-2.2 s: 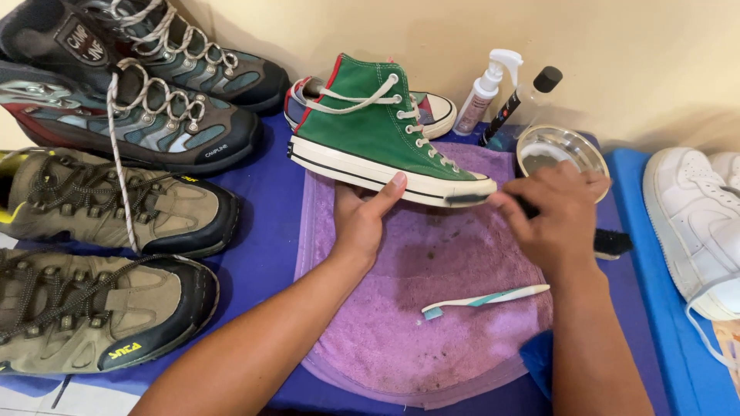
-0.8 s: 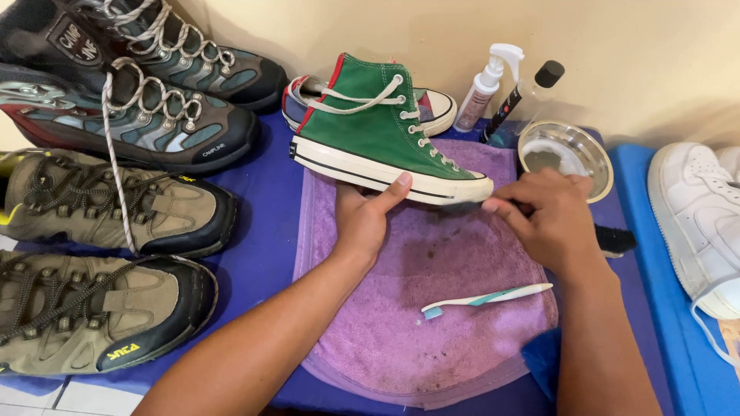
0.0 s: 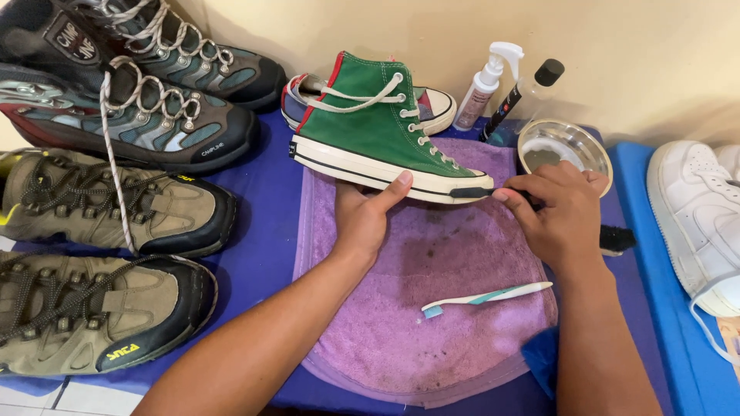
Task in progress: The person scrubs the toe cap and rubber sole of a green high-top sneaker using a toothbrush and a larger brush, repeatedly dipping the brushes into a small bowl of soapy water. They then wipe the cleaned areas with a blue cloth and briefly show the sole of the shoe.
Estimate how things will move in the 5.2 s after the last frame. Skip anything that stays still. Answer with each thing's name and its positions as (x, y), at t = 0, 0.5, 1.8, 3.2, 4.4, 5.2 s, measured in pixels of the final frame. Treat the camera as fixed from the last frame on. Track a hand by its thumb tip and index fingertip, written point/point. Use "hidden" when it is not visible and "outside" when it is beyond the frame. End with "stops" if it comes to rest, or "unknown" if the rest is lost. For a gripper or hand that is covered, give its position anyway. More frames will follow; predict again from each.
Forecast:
green high-top sneaker: (376, 138) (376, 138) (377, 139) (419, 170) (371, 157) (383, 161)
black toothbrush: (501, 194) (503, 197) (593, 176) (599, 170) (598, 170) (541, 207)
left hand: (408, 176)/(374, 149) (408, 177)/(374, 150) (409, 177)/(377, 150) (395, 196)/(406, 179) (375, 199)/(363, 172) (376, 199)/(377, 177)
right hand: (494, 192)/(505, 192) (498, 196)/(506, 196) (611, 187)/(599, 175) (613, 168)/(613, 182) (613, 167)/(609, 197) (546, 197)/(548, 204)

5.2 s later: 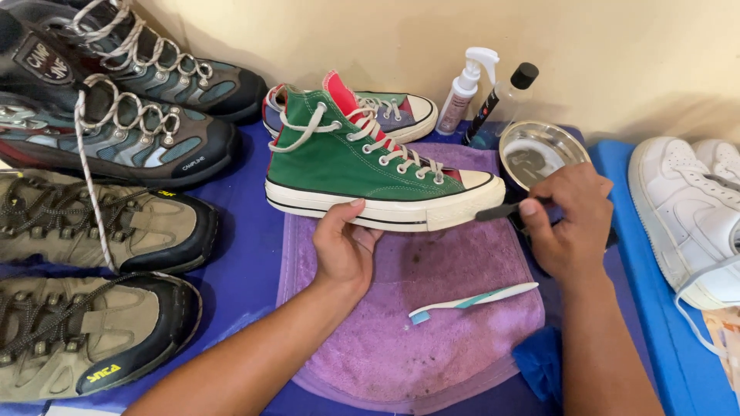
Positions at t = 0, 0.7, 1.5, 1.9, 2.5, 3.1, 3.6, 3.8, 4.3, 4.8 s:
green high-top sneaker: (364, 168) (363, 167) (362, 166) (363, 165) (353, 156) stops
black toothbrush: (523, 208) (514, 210) (530, 203) (543, 197) (492, 199) (471, 198) (488, 197) (488, 192) (476, 202) (490, 192)
left hand: (359, 206)/(360, 183) (361, 206)/(360, 185) (363, 205)/(364, 186) (365, 205)/(365, 184) (380, 194)/(353, 167) (399, 187)/(355, 164) (401, 191)/(360, 168) stops
right hand: (526, 198)/(530, 205) (516, 199)/(526, 199) (533, 192)/(545, 194) (549, 188)/(560, 190) (491, 194)/(515, 188) (471, 192)/(482, 194) (488, 190)/(494, 191) (485, 185)/(492, 189) (471, 196)/(479, 199) (490, 184)/(496, 189)

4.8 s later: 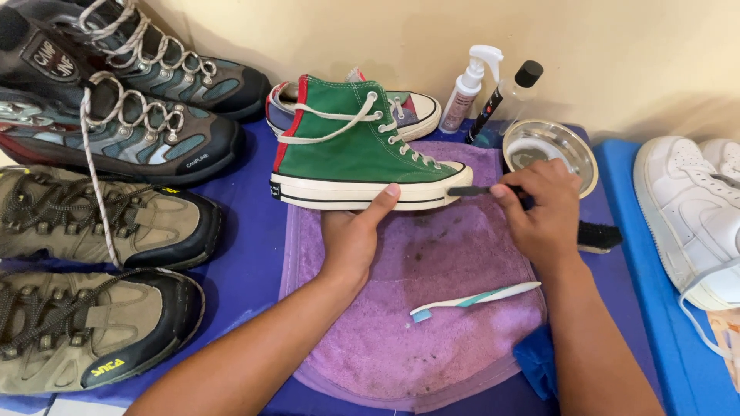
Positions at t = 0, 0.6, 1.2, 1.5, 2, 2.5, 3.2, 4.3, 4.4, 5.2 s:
green high-top sneaker: (356, 150) (356, 148) (383, 161) (408, 171) (428, 156) (416, 125) (426, 142) (430, 139) (430, 138) (424, 138)
black toothbrush: (493, 191) (572, 184) (587, 164) (582, 171) (586, 160) (586, 168) (497, 242) (498, 233) (526, 229) (512, 234)
left hand: (401, 190)/(362, 166) (393, 187)/(369, 163) (314, 161)/(355, 127) (347, 170)/(388, 148) (367, 145)/(415, 136) (366, 122)/(411, 110) (379, 132)/(407, 124) stops
right hand: (492, 183)/(498, 188) (582, 183)/(582, 182) (604, 165)/(607, 165) (596, 168)/(601, 170) (593, 158)/(601, 164) (604, 162)/(598, 176) (505, 239)/(524, 231) (508, 220)/(526, 233) (543, 217)/(558, 219) (519, 222)/(538, 220)

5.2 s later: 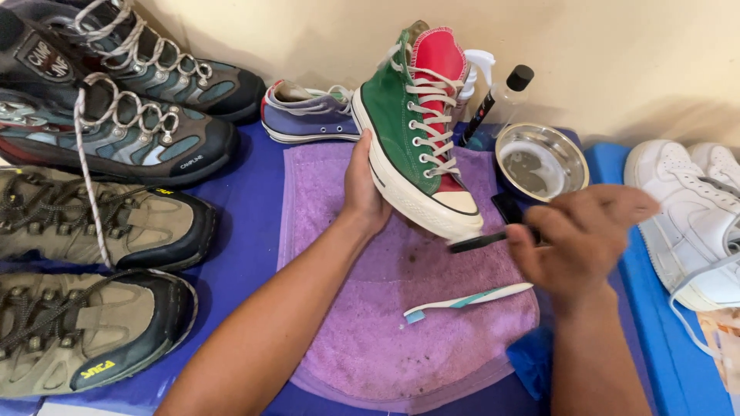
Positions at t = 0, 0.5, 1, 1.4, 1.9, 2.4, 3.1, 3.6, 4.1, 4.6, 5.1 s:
green high-top sneaker: (416, 141) (416, 141) (417, 142) (417, 143) (413, 144) (415, 145) (417, 147) (419, 136) (365, 122) (363, 137) (378, 148)
black toothbrush: (503, 236) (504, 234) (510, 228) (498, 234) (497, 233) (493, 236) (498, 229) (573, 178) (508, 219) (513, 247) (513, 247)
blue cloth: (531, 361) (531, 361) (531, 361) (531, 361) (531, 361) (531, 361) (531, 361) (531, 361) (531, 361) (551, 366) (591, 347)
left hand: (369, 132)/(396, 123) (367, 134)/(394, 124) (368, 134)/(397, 124) (369, 136)/(396, 127) (367, 136)/(397, 127) (368, 136)/(397, 128) (369, 138)/(396, 129) (364, 135)/(392, 116) (343, 147)/(354, 130) (356, 169)/(359, 146) (386, 185)/(373, 152)
right hand: (510, 223)/(528, 221) (514, 229)/(522, 216) (523, 222)/(526, 212) (508, 232)/(511, 217) (503, 230)/(509, 221) (498, 235)/(503, 222) (505, 228)/(508, 217) (579, 190)/(591, 191) (520, 216)/(517, 212) (530, 400)/(558, 332) (578, 336)/(601, 360)

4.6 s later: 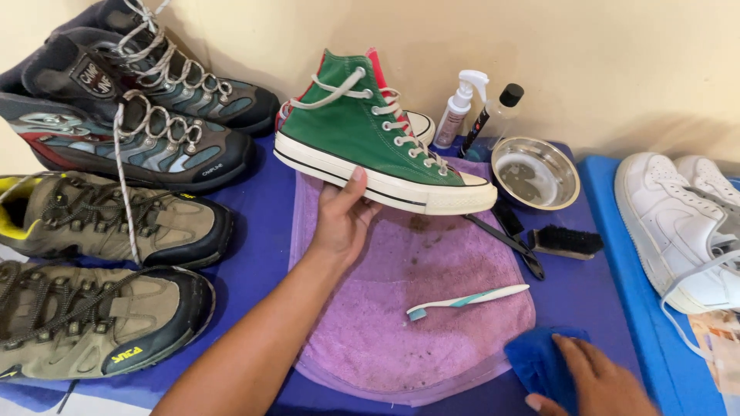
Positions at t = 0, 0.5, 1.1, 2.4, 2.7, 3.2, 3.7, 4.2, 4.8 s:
green high-top sneaker: (370, 144) (383, 154) (378, 148) (397, 155) (404, 154) (396, 150) (390, 142) (383, 143) (413, 124)
blue cloth: (546, 361) (573, 325) (507, 236) (425, 230) (440, 238) (501, 225) (456, 240) (500, 234) (408, 193)
left hand: (363, 173)/(366, 153) (390, 187)/(378, 158) (369, 172)/(368, 157) (385, 188)/(384, 167) (388, 187)/(395, 173) (378, 177)/(385, 172) (377, 174)/(372, 160) (402, 196)/(374, 156) (424, 211)/(396, 174)
right hand: (528, 396)/(554, 332) (566, 324)/(588, 346) (535, 223)/(523, 193) (409, 244)/(419, 242) (418, 253)/(450, 241) (495, 230)/(536, 216) (476, 241)/(482, 235) (508, 230)/(542, 219) (379, 277)/(362, 246)

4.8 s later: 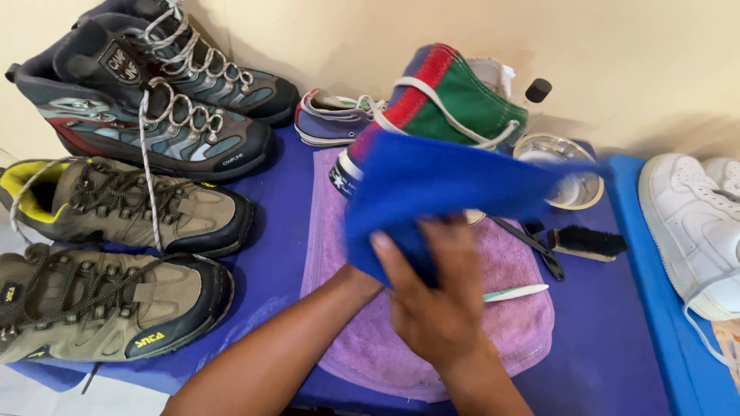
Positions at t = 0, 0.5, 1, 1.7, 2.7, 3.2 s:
green high-top sneaker: (442, 121) (409, 135) (407, 124) (521, 147) (514, 144) (472, 115)
blue cloth: (439, 191) (465, 250) (507, 272) (577, 307) (529, 330) (474, 325)
left hand: (449, 209)/(421, 171) (435, 200)/(404, 163) (385, 152)/(390, 152) (419, 170)/(477, 168) (421, 164)/(480, 170) (385, 139)/(437, 144)
right hand: (403, 274)/(387, 243) (472, 277)/(479, 268) unknown

